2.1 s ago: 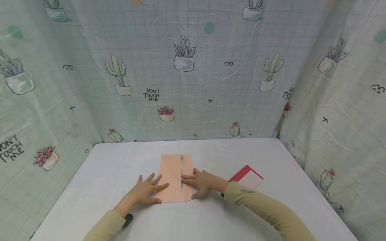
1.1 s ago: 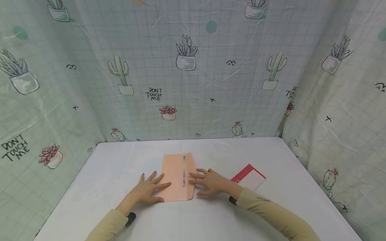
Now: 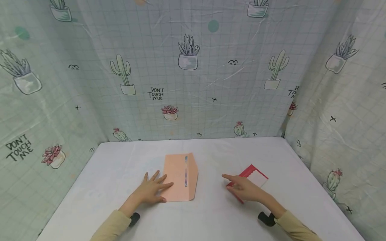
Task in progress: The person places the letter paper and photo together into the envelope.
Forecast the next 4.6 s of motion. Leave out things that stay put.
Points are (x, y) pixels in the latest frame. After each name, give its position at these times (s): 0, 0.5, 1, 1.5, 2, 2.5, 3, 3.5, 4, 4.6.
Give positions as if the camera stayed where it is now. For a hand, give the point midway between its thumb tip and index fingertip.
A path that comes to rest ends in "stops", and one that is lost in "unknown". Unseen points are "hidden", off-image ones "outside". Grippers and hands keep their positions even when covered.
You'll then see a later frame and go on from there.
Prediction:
red and white letter paper: (249, 181) (249, 181) (249, 181) (249, 181) (248, 183) (247, 183) (247, 183) (248, 179) (251, 176) (252, 173)
right hand: (224, 183) (244, 178) (266, 177) (270, 177) (266, 180) (266, 181) (265, 180) (263, 172) (263, 169) (264, 168)

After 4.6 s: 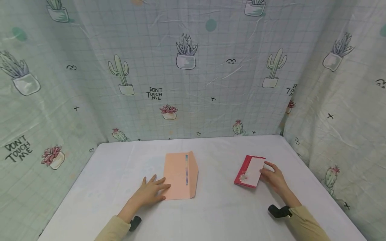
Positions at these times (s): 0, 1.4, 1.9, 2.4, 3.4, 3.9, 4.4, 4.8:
red and white letter paper: (250, 171) (223, 169) (210, 168) (204, 165) (203, 154) (209, 145) (203, 153) (201, 155)
right hand: (263, 166) (229, 165) (216, 165) (209, 165) (206, 156) (213, 148) (207, 155) (204, 157)

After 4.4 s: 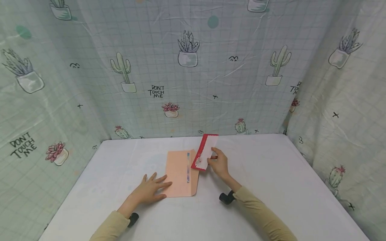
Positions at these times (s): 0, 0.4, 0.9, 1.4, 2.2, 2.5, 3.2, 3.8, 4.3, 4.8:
red and white letter paper: (205, 152) (203, 153) (201, 155) (199, 160) (195, 169) stops
right hand: (208, 153) (206, 156) (203, 157) (202, 162) (199, 170) (197, 171) (196, 168) (197, 167) (195, 175) (197, 184)

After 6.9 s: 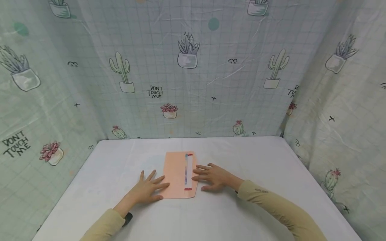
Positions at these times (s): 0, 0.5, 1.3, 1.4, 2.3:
right hand: (195, 185) (194, 184) (190, 184) (189, 184) (186, 176)

